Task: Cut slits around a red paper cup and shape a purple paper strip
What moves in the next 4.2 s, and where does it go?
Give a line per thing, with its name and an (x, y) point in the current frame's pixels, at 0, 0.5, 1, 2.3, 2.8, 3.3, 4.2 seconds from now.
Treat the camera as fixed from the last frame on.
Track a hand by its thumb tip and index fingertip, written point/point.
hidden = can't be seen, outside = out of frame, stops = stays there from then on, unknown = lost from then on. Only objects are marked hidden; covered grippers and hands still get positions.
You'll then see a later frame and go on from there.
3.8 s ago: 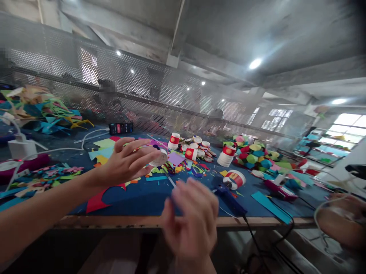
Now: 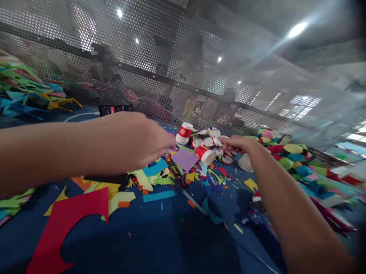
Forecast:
right hand: (222, 137)/(224, 138) (220, 141)/(223, 141) (215, 141)/(217, 141) unknown

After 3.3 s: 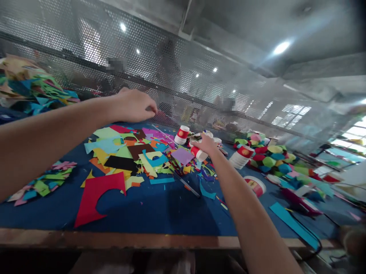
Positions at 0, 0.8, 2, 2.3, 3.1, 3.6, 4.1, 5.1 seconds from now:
red and white paper cup: (198, 153) (198, 152) (258, 141) (253, 143) (247, 150) (243, 154) stops
short stack of red and white paper cups: (180, 139) (180, 139) (180, 139) (180, 139) (180, 139) (180, 139) (181, 136) (181, 130)
left hand: (153, 111)/(153, 113) (169, 133)/(168, 129) (196, 127)/(197, 124) (189, 133)/(191, 133) (183, 134)/(186, 136) (176, 128)/(176, 125) unknown
right hand: (195, 142)/(198, 137) (195, 144)/(196, 141) (261, 133)/(266, 132) (254, 142)/(260, 141) unknown

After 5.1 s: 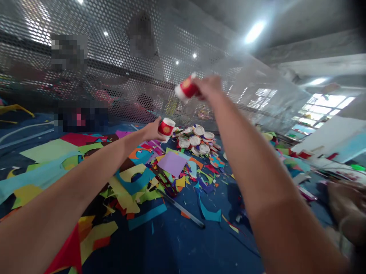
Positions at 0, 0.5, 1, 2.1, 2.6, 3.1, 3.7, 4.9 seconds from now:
red and white paper cup: hidden hidden hidden outside outside hidden (130, 202) (113, 188)
short stack of red and white paper cups: (166, 129) (158, 135) stops
small dark thread snips: (165, 181) (165, 181) (165, 181) (165, 181) (165, 181) (172, 169) (183, 151) (155, 205)
left hand: (166, 133)/(164, 128) (165, 118)/(163, 110) unknown

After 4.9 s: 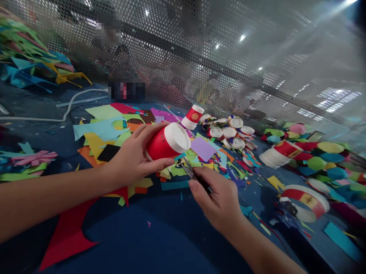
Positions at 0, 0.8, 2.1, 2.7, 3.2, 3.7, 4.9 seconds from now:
red and white paper cup: (168, 143) (167, 143) (166, 145) (168, 152) (169, 149) (169, 153) (172, 156)
small dark thread snips: (193, 174) (187, 164) (186, 167) (183, 167) (184, 167) (185, 170) (184, 174)
left hand: (174, 160)/(167, 124) (173, 155)/(166, 130) (173, 158)/(165, 130) (173, 165)/(170, 136) (174, 164)/(170, 134) (173, 167)/(173, 140) (170, 170)/(177, 141)
right hand: (191, 177)/(187, 178) (187, 171)/(193, 187) (185, 171)/(193, 188) (184, 171)/(189, 188) (183, 170)/(195, 187) (182, 174)/(187, 187) (178, 178)/(186, 189)

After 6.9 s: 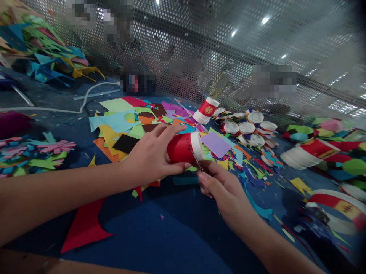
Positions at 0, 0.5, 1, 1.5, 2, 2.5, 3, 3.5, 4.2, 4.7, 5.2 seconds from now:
small dark thread snips: (200, 165) (200, 163) (199, 164) (200, 164) (200, 164) (203, 165) (205, 160) (204, 162) (202, 161) (204, 162) (209, 166)
left hand: (186, 162)/(184, 128) (189, 162)/(183, 130) (189, 164)/(182, 134) (189, 163)/(183, 132) (184, 163)/(182, 133) (190, 166)/(181, 135) (193, 161)/(185, 135) (193, 160)/(183, 138) (191, 158)/(177, 142) (192, 159)/(179, 143) (198, 161)/(184, 143)
right hand: (196, 169)/(193, 172) (197, 166)/(200, 183) (196, 167)/(200, 184) (198, 168)/(197, 183) (198, 167)/(198, 181) (202, 169)/(200, 184) (209, 164)/(201, 180) (207, 163)/(204, 182) (203, 162)/(207, 187) (207, 164)/(211, 190) (211, 169)/(208, 194)

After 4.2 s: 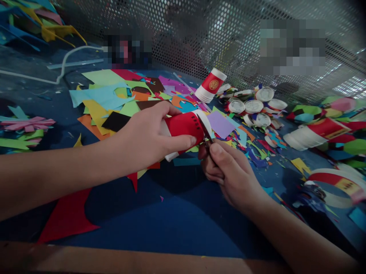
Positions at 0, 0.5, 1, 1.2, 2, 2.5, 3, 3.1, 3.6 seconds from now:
small dark thread snips: (208, 139) (210, 140) (215, 144) stops
left hand: (194, 136)/(178, 120) (196, 137)/(180, 121) (203, 139)/(186, 120) (202, 141)/(183, 125) (202, 140)/(184, 121) (201, 143)/(187, 122) (200, 144)/(186, 123) (201, 144)/(186, 123) (197, 142)/(187, 112)
right hand: (209, 140)/(212, 168) (214, 142)/(217, 171) (220, 147)/(213, 174) (221, 147)/(213, 174) (218, 147)/(211, 173) (216, 149)/(211, 176) (218, 150)/(220, 180) (218, 150)/(217, 178) (220, 150)/(210, 173)

